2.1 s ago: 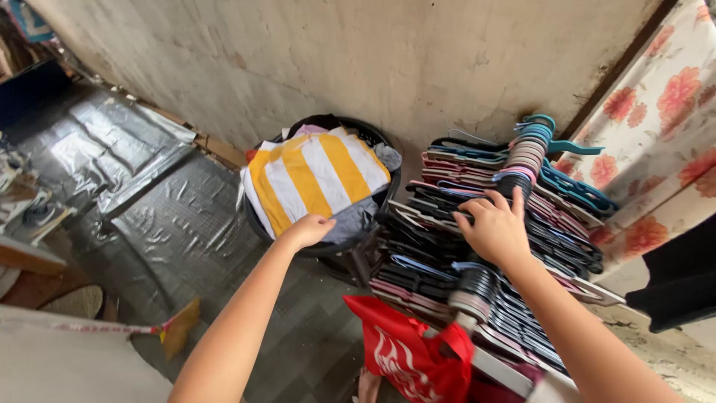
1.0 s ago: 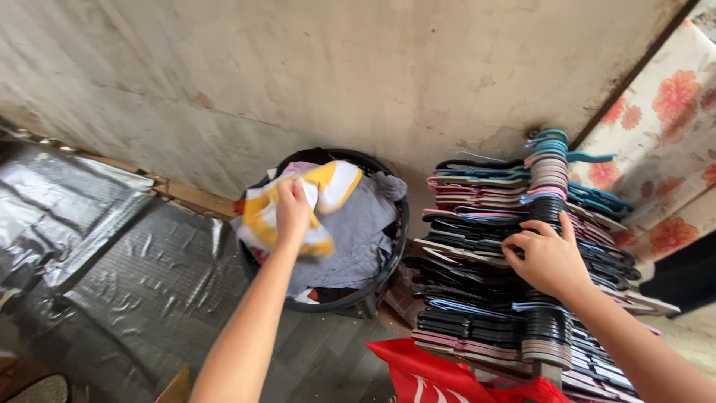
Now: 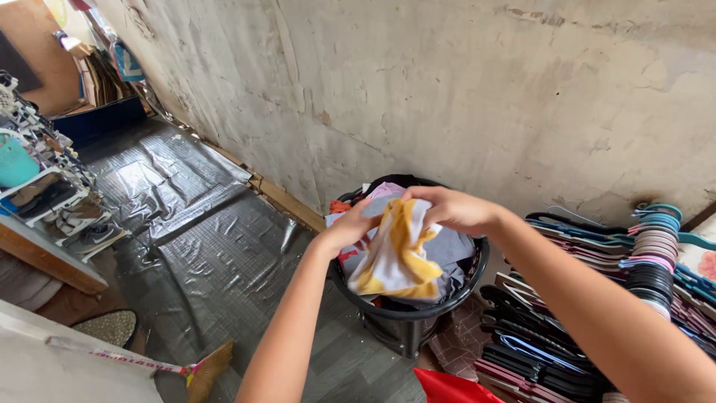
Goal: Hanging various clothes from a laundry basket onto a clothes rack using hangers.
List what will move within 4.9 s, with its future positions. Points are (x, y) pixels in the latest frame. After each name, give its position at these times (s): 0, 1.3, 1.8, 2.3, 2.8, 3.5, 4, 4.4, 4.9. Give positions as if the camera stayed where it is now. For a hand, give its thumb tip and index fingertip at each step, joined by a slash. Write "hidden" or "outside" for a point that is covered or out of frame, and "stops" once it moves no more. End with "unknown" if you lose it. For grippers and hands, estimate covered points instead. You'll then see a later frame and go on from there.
yellow and white striped T-shirt: (394, 249) (403, 228) (407, 247) (391, 258) (309, 335) outside outside (366, 396) (325, 400)
left hand: (379, 211)/(372, 196) (378, 222)/(379, 211) (401, 195)/(387, 190) (360, 200)/(375, 201) (238, 244)/(227, 262) (251, 399)/(231, 395) outside outside/(225, 379) outside/(235, 392)
right hand: (422, 230)/(400, 212) (503, 83)/(493, 83) (514, 67)/(504, 72) (417, 31)/(410, 36) (355, 155)/(348, 152) (420, 325)/(414, 312) (405, 304)/(369, 308) (391, 290)/(371, 279) (380, 308)/(366, 297)

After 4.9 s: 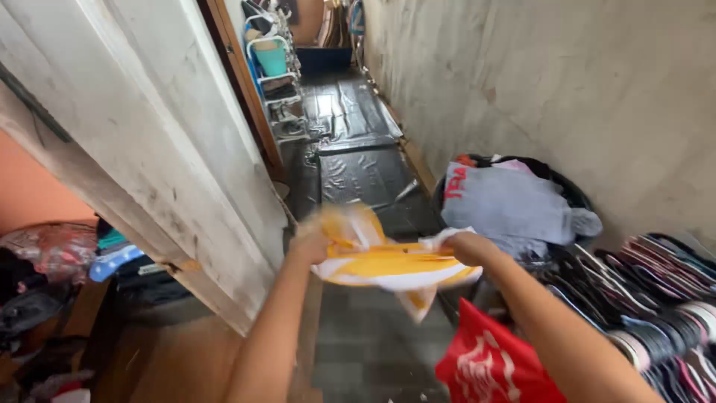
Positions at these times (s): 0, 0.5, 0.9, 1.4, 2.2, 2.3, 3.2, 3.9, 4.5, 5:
yellow and white striped T-shirt: (386, 260) (402, 285) (464, 331) (503, 363) (513, 352) (515, 354) (506, 348) (511, 359) (506, 338) (469, 303)
black plastic hanger: hidden hidden hidden outside outside outside outside outside outside (630, 235)
left hand: (328, 234)/(337, 221) (395, 170)/(398, 174) (488, 249)/(476, 251) (522, 275)/(512, 266) (547, 276)/(537, 267) (548, 276)/(536, 267) (534, 273)/(523, 266) (552, 286)/(540, 280) (557, 239)/(546, 240) (515, 188)/(513, 190)
right hand: (454, 236)/(447, 225) (498, 295)/(479, 278) outside outside outside outside outside outside outside (609, 283)/(605, 257)

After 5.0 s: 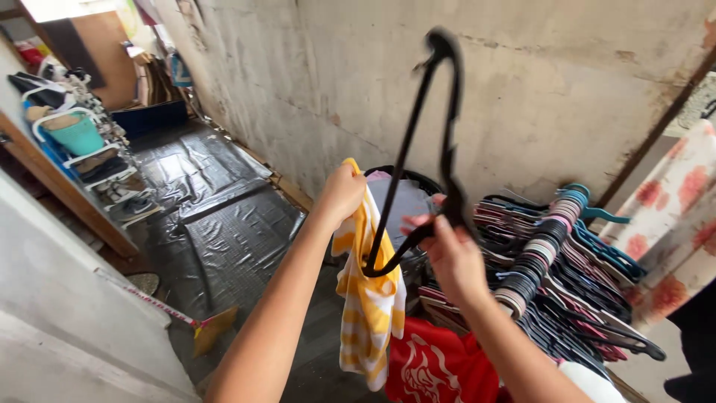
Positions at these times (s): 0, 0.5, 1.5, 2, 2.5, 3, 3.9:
yellow and white striped T-shirt: (369, 285) (330, 280) (308, 281) (289, 273) (313, 258) (292, 281) (256, 263)
black plastic hanger: (439, 179) (354, 200) (287, 167) (272, 171) (263, 155) (279, 154) (275, 131)
left hand: (359, 176)/(360, 178) (234, 172)/(244, 170) (250, 201)/(235, 192) (225, 206)/(226, 182) (228, 189)/(215, 180) (250, 192)/(228, 177) (141, 193)/(140, 198)
right hand: (442, 218)/(433, 201) (379, 211)/(371, 213) (368, 181)/(355, 171) (404, 167)/(396, 171) (407, 160)/(396, 160) (316, 176)/(311, 136) (303, 154)/(288, 125)

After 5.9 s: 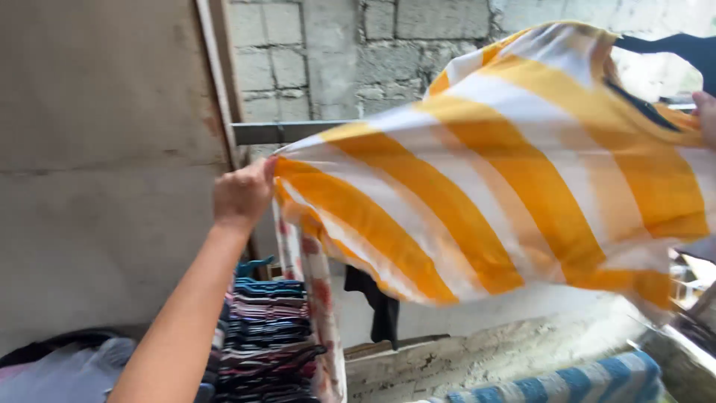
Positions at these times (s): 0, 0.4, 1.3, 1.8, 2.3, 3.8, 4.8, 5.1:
yellow and white striped T-shirt: (515, 185) (530, 206) (479, 206) (437, 217) (426, 196) hidden hidden hidden
black plastic hanger: (685, 54) (641, 89) (449, 137) (447, 141) (430, 133) hidden hidden hidden
gray T-shirt with red print: (67, 378) (67, 378) (67, 378) (67, 378) (67, 378) outside outside outside
left hand: (282, 168)/(273, 181) (358, 238)/(346, 248) (375, 185)/(365, 199) (362, 194)/(353, 206) (251, 293)/(245, 296) outside outside outside
right hand: (703, 95)/(700, 101) (653, 118)/(678, 103) (460, 136)/(462, 137) (457, 159)/(458, 158) (330, 219)/(331, 218) outside/(1, 392) outside outside

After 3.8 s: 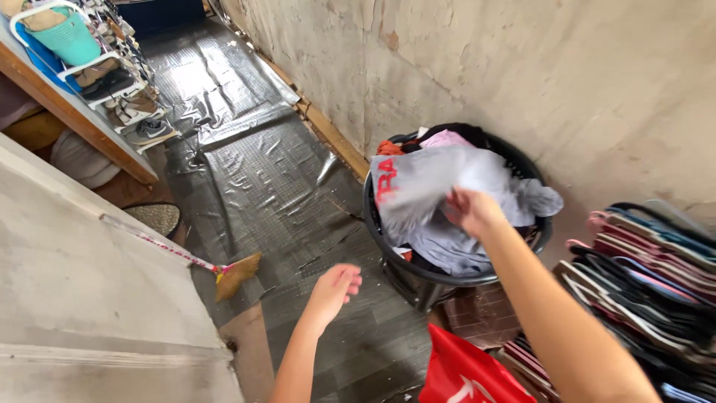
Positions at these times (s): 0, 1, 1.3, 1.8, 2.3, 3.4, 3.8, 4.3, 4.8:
gray T-shirt with red print: (442, 196) (390, 258) (317, 400) outside (306, 306) (255, 321) (137, 262) (171, 350) (339, 384)
left hand: (353, 271)/(360, 271) (372, 269)/(383, 267) (256, 190)/(284, 198) (277, 355)/(259, 352) (42, 384)/outside (144, 313)/(148, 295) outside outside (222, 323)/(190, 292)
right hand: (457, 186)/(460, 192) (461, 64)/(432, 90) (333, 298)/(348, 263) (305, 266)/(293, 289) (450, 189)/(442, 195) (78, 170)/(92, 155) outside (284, 234)/(280, 199) (430, 323)/(419, 300)

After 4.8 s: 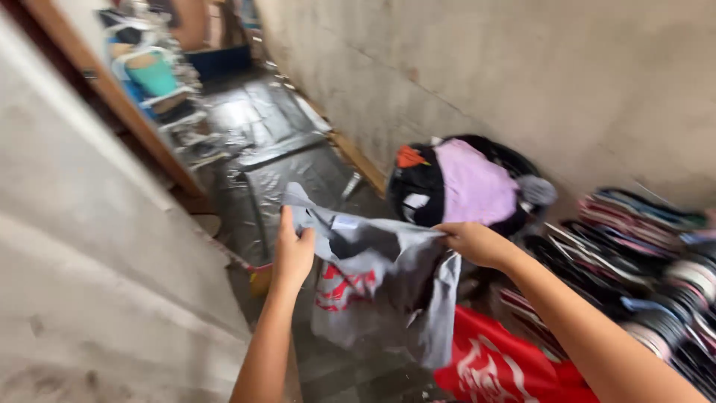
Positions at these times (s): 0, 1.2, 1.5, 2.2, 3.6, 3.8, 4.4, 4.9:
gray T-shirt with red print: (380, 280) (510, 338) (507, 368) (533, 381) (435, 378) (422, 378) (437, 399) (447, 384)
black plastic hanger: hidden outside outside outside (404, 225) (434, 226) (463, 239) (458, 232)
left hand: (308, 227)/(290, 205) (497, 275)/(470, 258) (500, 279)/(474, 257) (499, 279)/(498, 249) (317, 234)/(335, 219) (327, 254)/(330, 208) (376, 267)/(350, 252) (339, 238)/(348, 234)
right hand: (445, 240)/(437, 229) outside outside outside (454, 264)/(458, 254) (489, 265)/(498, 264) (619, 307)/(628, 259) (485, 252)/(492, 216)

